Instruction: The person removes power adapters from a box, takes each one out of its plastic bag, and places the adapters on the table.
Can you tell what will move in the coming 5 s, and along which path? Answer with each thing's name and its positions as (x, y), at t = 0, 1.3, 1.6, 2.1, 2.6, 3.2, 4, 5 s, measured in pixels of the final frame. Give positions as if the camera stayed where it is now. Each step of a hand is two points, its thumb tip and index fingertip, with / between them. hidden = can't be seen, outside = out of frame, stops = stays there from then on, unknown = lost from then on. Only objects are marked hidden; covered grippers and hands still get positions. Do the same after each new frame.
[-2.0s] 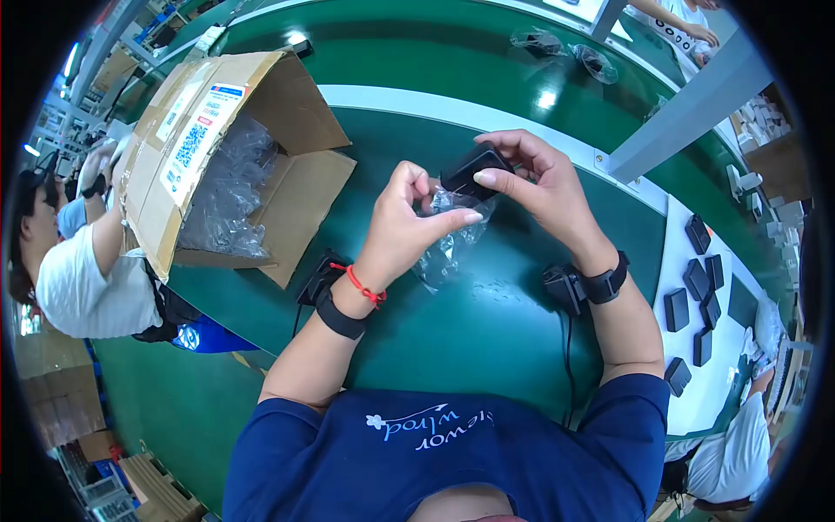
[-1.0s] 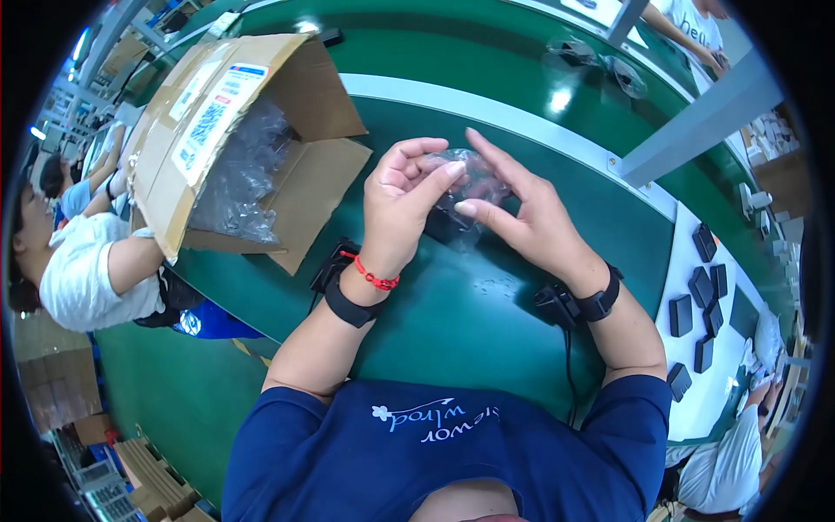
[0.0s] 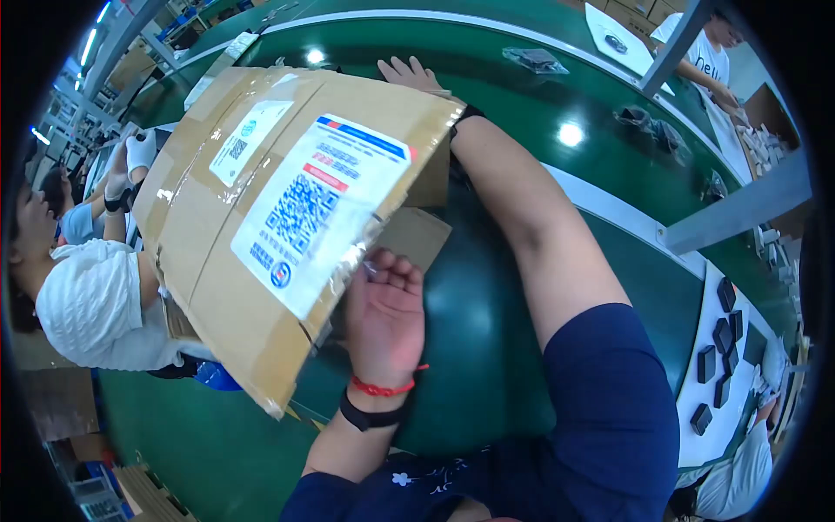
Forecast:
black power adapter: hidden (496, 109) (579, 241) (591, 270) (596, 245) (587, 243) (548, 262) (520, 270)
clear plastic bag: hidden (466, 227) (473, 218) (500, 229) (507, 234) (520, 255) (504, 287) (520, 254)
left hand: (343, 259)/(369, 243) (435, 258)/(452, 263) (463, 258)/(492, 273) (524, 277)/(552, 322) (550, 265)/(542, 262) (562, 300)/(562, 286) (572, 309)/(561, 289) (563, 312)/(552, 280)
right hand: (386, 99)/(381, 63) (498, 91)/(479, 95) (583, 264)/(551, 227) (613, 303)/(577, 266) (621, 271)/(591, 244) (611, 284)/(606, 244) (572, 304)/(567, 256) (590, 256)/(572, 236)

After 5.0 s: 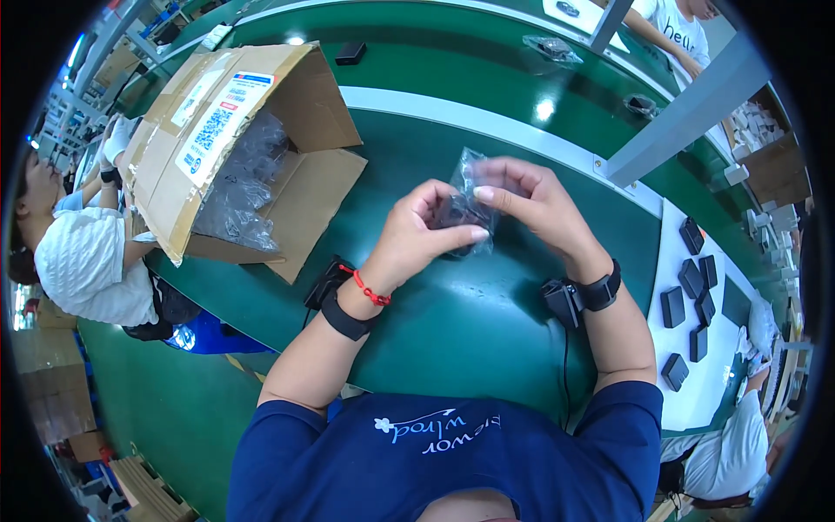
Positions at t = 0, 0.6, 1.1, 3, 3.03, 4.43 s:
black power adapter: (463, 218) (499, 42) (519, 41) stops
clear plastic bag: (467, 206) (495, 42) (519, 41) stops
black power adapter: (350, 54) hidden hidden (496, 202) (492, 206) (519, 187)
clear plastic bag: hidden hidden hidden (435, 219) (436, 216) (477, 227)
left hand: (478, 232)/(468, 206) (391, 189)/(375, 156) (323, 283)/(257, 250) (435, 179)/(435, 171) (436, 177)/(437, 169) (466, 214)/(468, 202)
right hand: (493, 172)/(479, 159) (476, 36)/(474, 24) (374, 80)/(372, 65) (506, 168)/(480, 155) (505, 171)/(478, 159) (524, 188)/(509, 147)

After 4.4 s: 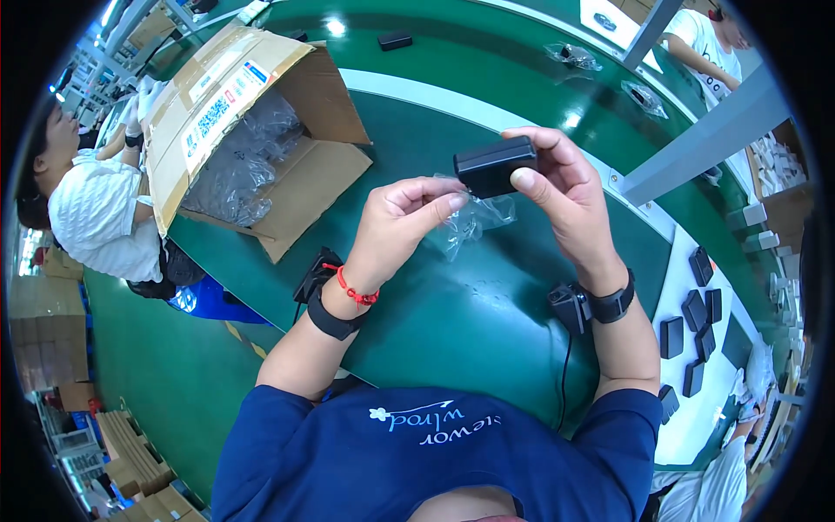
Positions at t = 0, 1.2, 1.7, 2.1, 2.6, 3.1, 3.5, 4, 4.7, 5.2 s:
black power adapter: (496, 167) (502, 169) (493, 208) (527, 162) (523, 166) (505, 185) (511, 172) (509, 199) (451, 248) (562, 51)
clear plastic bag: (470, 219) (466, 240) (456, 183) (469, 216) (469, 220) (459, 233) (463, 229) (455, 236) (462, 232) (558, 48)
left hand: (459, 204)/(464, 193) (454, 210)/(454, 180) (454, 193)/(458, 178) (461, 218)/(456, 218) (461, 221)/(450, 221) (462, 212)/(460, 209) (461, 215)/(457, 211) (462, 221)/(458, 214) (458, 207)/(462, 189) (330, 217)/(291, 181)
right hand: (517, 179)/(508, 136) (522, 161)/(511, 141) (507, 204)/(494, 179) (543, 152)/(535, 131) (534, 170)/(536, 137) (516, 199)/(518, 162) (519, 185)/(522, 149) (515, 205)/(514, 174) (469, 212)/(454, 190) (565, 47)/(562, 36)

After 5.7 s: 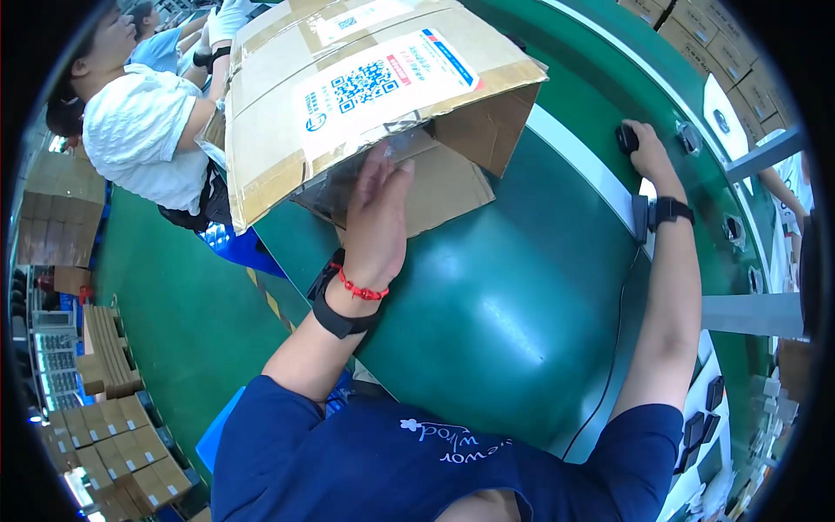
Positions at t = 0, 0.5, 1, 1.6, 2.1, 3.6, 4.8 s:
black power adapter: (628, 137) (655, 249) (616, 317) (649, 290) (632, 305) (571, 303) (685, 149)
clear plastic bag: hidden (498, 217) (554, 237) (553, 282) (554, 293) (570, 279) (685, 149)
black power adapter: (570, 77) (570, 77) (570, 77) (570, 77) (570, 77) (570, 77) (612, 145)
left hand: (408, 176)/(378, 145) (503, 262)/(501, 211) (534, 278)/(544, 259) (560, 282)/(564, 249) (574, 296)/(577, 276) (558, 240)/(559, 219) (421, 149)/(431, 146)
right hand: (639, 154)/(628, 122) (631, 248)/(637, 201) (612, 307)/(601, 258) (644, 260)/(622, 234) (617, 294)/(635, 246) (594, 282)/(593, 266) (609, 160)/(613, 129)

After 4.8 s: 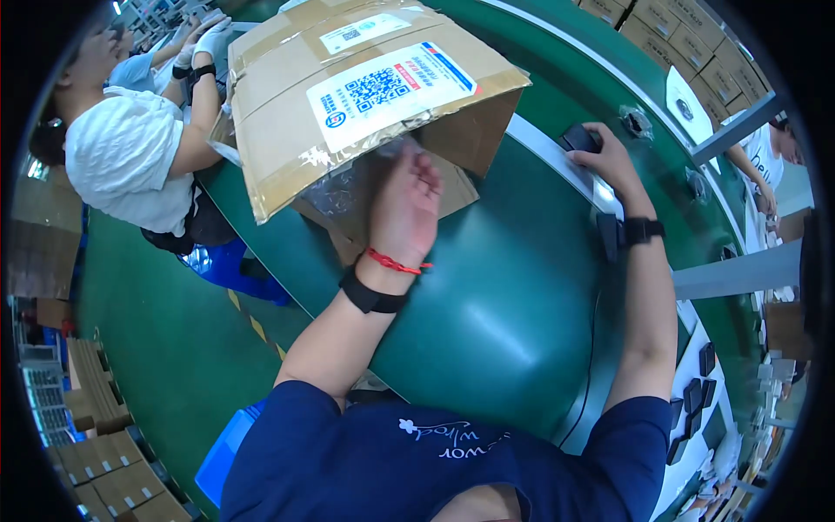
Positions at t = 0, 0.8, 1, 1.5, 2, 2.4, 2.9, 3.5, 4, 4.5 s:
black power adapter: (581, 141) (597, 284) (606, 278) (599, 262) (588, 265) (539, 291) (629, 122) (627, 136) stops
clear plastic bag: (395, 147) (549, 242) (535, 248) (538, 274) (538, 287) (541, 274) (628, 121) (627, 136) stops
black power adapter: (557, 79) (557, 79) (557, 79) (557, 79) (557, 79) (557, 79) (557, 79) (529, 77) (615, 154) (623, 280)
clear plastic bag: hidden hidden hidden hidden hidden hidden hidden hidden (496, 162) (561, 237)
left hand: (408, 157)/(416, 154) (563, 257)/(560, 247) (559, 263)/(556, 252) (553, 278)/(554, 262) (566, 285)/(572, 254) (558, 266)/(564, 240) (396, 145)/(402, 131) (408, 155)/(413, 147) (505, 210)/(497, 200) (560, 242)/(560, 230)
right hand: (579, 156)/(581, 127) (590, 300)/(590, 262) (600, 300)/(602, 260) (602, 290)/(616, 241) (591, 292)/(608, 233) (561, 295)/(563, 253) (638, 134)/(639, 127) (542, 99)/(528, 72) (584, 190)/(589, 156) (569, 287)/(575, 250)

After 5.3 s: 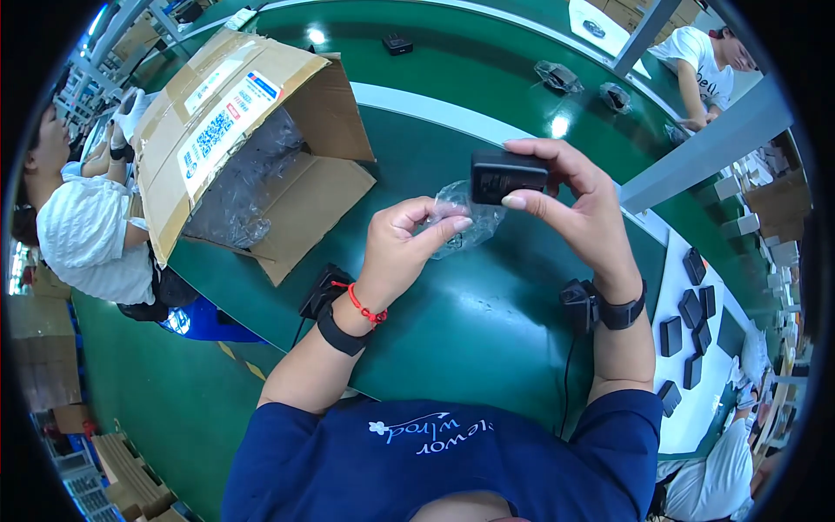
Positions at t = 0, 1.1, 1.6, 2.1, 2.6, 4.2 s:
black power adapter: (508, 179) (453, 232) (494, 173) (522, 54) stops
clear plastic bag: (466, 218) (451, 220) (489, 158) (522, 54) stops
black power adapter: (398, 44) (398, 44) (398, 44) (418, 51) (436, 66) (531, 155)
clear plastic bag: hidden hidden hidden hidden (352, 137) (470, 207)
left hand: (459, 223)/(461, 215) (457, 213)/(459, 195) (328, 159)/(341, 151) (271, 167)/(290, 155) (373, 172)/(379, 170) (450, 202)/(448, 197)
right hand: (512, 206)/(512, 155) (473, 215)/(463, 165) (503, 124)/(504, 123) (433, 70)/(436, 52) (454, 82)/(452, 62) (566, 137)/(543, 130)

